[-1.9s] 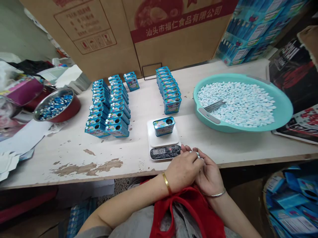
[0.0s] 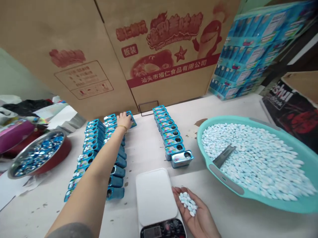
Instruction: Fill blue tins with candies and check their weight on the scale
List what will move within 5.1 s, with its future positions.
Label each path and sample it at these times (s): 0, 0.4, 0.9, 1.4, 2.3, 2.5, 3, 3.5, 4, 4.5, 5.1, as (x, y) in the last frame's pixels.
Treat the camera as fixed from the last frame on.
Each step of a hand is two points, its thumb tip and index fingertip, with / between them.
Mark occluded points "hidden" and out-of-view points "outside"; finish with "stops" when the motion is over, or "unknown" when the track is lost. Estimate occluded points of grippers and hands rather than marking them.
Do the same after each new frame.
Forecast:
blue candy tin: (131, 122) (136, 138) (155, 191) (156, 191) (153, 185) (202, 149) (227, 129) (194, 153) (154, 195) (155, 199) (155, 199)
handful of white and blue candies: (188, 203) (188, 201) (207, 232) outside (196, 215) (233, 174) (255, 150) (263, 176) (212, 236) outside outside
left hand: (133, 121)/(132, 119) (136, 138)/(133, 138) (165, 206)/(159, 194) outside (164, 194)/(155, 181) (208, 165)/(200, 157) (246, 144)/(248, 144) (208, 169)/(195, 153) (161, 209)/(153, 188) outside outside
right hand: (186, 192)/(185, 190) (186, 191)/(184, 189) (203, 217)/(198, 210) (211, 237)/(201, 229) (198, 198)/(193, 194) (237, 163)/(232, 158) (258, 139)/(259, 139) (267, 167)/(265, 160) (210, 218)/(203, 211) (213, 230)/(204, 218) (202, 226)/(195, 217)

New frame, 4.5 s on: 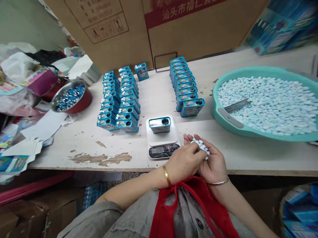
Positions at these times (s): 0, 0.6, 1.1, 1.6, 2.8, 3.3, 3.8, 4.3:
blue candy tin: (160, 125) (160, 125) (192, 114) (190, 112) stops
blue candy tin: (142, 72) (142, 72) (142, 72) (142, 72) (160, 122) stops
handful of white and blue candies: (202, 147) (196, 149) (202, 144) (201, 138) (198, 157) (203, 169) (196, 161) (192, 145)
left hand: (204, 158)/(204, 157) (192, 149)/(192, 141) (192, 119)/(193, 108) (157, 72)/(152, 60) (166, 131)/(164, 115) (197, 168)/(197, 164) (190, 160)/(194, 155) (186, 144)/(189, 143)
right hand: (201, 141)/(196, 135) (193, 141)/(189, 135) (203, 138)/(200, 133) (201, 132)/(199, 128) (197, 149)/(193, 144) (196, 156)/(192, 149) (190, 150)/(184, 143) (190, 136)/(188, 131)

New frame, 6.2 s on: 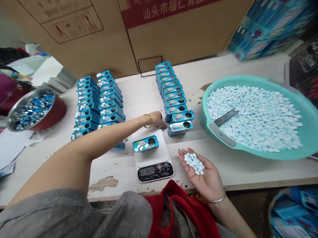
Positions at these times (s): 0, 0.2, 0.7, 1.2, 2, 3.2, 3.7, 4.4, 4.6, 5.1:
blue candy tin: (146, 144) (146, 144) (146, 144) (146, 144) (183, 140) (186, 136) stops
blue candy tin: (107, 154) (107, 154) (107, 154) (107, 154) (107, 154) (108, 150) (151, 147) (148, 150) stops
handful of white and blue candies: (194, 163) (194, 162) (185, 172) (182, 177) (198, 170) hidden (268, 116) hidden hidden hidden
left hand: (166, 128)/(161, 126) (165, 125)/(163, 125) (183, 166)/(178, 163) (146, 167)/(142, 148) (184, 148)/(190, 134) (107, 155)/(108, 156) (156, 153)/(155, 147) (122, 158)/(121, 155) (136, 160)/(132, 147) (145, 162)/(137, 140)
right hand: (195, 156)/(191, 149) (194, 156)/(189, 149) (181, 156)/(178, 154) (180, 167)/(175, 162) (196, 161)/(194, 157) unknown

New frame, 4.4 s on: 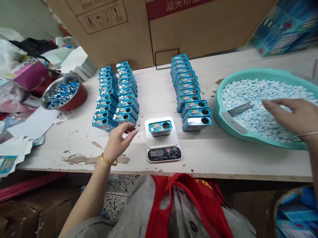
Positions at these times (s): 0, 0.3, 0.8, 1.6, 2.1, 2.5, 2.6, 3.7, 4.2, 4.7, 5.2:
blue candy tin: (160, 128) (160, 128) (160, 128) (159, 117) (161, 123) (160, 125) (160, 125) (160, 125) (154, 70) (162, 67) (162, 67)
small handful of white and blue candies: hidden hidden hidden (179, 128) (180, 133) (188, 147) (188, 150) (184, 156) (186, 157) (187, 158) (189, 159)
left hand: (138, 131)/(136, 130) (149, 135)/(146, 125) (157, 138)/(151, 119) (157, 127)/(168, 123) (160, 128)/(158, 119) (162, 135)/(150, 118) (166, 141)/(157, 125) (178, 149)/(177, 135) (152, 73)/(154, 66) (153, 67)/(158, 55) (127, 124)/(125, 124)
right hand: (263, 103)/(266, 105) (258, 103)/(253, 96) (216, 120)/(210, 117) (176, 119)/(176, 114) (182, 126)/(181, 123) (189, 141)/(184, 137) (189, 143)/(183, 138) (183, 149)/(181, 147) unknown

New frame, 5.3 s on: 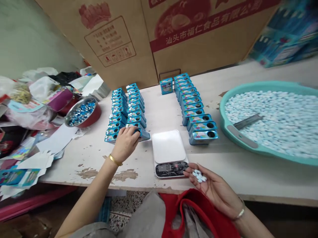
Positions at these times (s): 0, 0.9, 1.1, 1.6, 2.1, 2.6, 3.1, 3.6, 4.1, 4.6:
blue candy tin: (140, 135) (168, 140) (168, 140) (167, 140) (168, 138) (166, 139) (167, 140) (167, 140) (163, 111) (166, 85)
small handful of white and blue candies: (199, 176) (204, 178) (201, 175) (193, 167) (169, 158) (175, 157) (186, 159) (199, 164) (190, 161) (190, 165)
left hand: (143, 138)/(140, 138) (145, 141)/(144, 137) (147, 143)/(147, 138) (158, 142)/(162, 136) (160, 143)/(161, 142) (161, 142)/(162, 137) (169, 142)/(170, 134) (158, 138)/(159, 131) (164, 116)/(165, 110) (166, 86)/(166, 81)
right hand: (195, 168)/(191, 165) (200, 168)/(195, 166) (198, 167)/(194, 165) (190, 160)/(184, 157) (167, 150)/(161, 151) (173, 149)/(168, 149) (184, 149)/(179, 149) (197, 156)/(191, 152) (186, 153)/(182, 152) unknown

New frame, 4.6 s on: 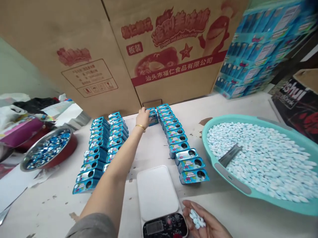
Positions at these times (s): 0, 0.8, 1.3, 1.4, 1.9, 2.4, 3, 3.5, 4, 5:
blue candy tin: (126, 174) (138, 180) (161, 192) (161, 192) (161, 192) (161, 191) (153, 143) (154, 121) (156, 127) (156, 127)
blue candy tin: (121, 160) (121, 160) (121, 160) (121, 160) (121, 160) (121, 160) (121, 160) (121, 161) (121, 162) (158, 192)
small handful of white and blue candies: (191, 236) outside outside outside (210, 234) (196, 234) (196, 225) (198, 218) outside outside
left hand: (152, 118)/(152, 113) (143, 187)/(139, 183) (158, 198)/(152, 183) (137, 191)/(133, 178) (137, 197)/(141, 189) (156, 197)/(159, 192) (153, 147)/(155, 139) (154, 127)/(154, 118) (125, 166)/(125, 165) (133, 184)/(131, 176)

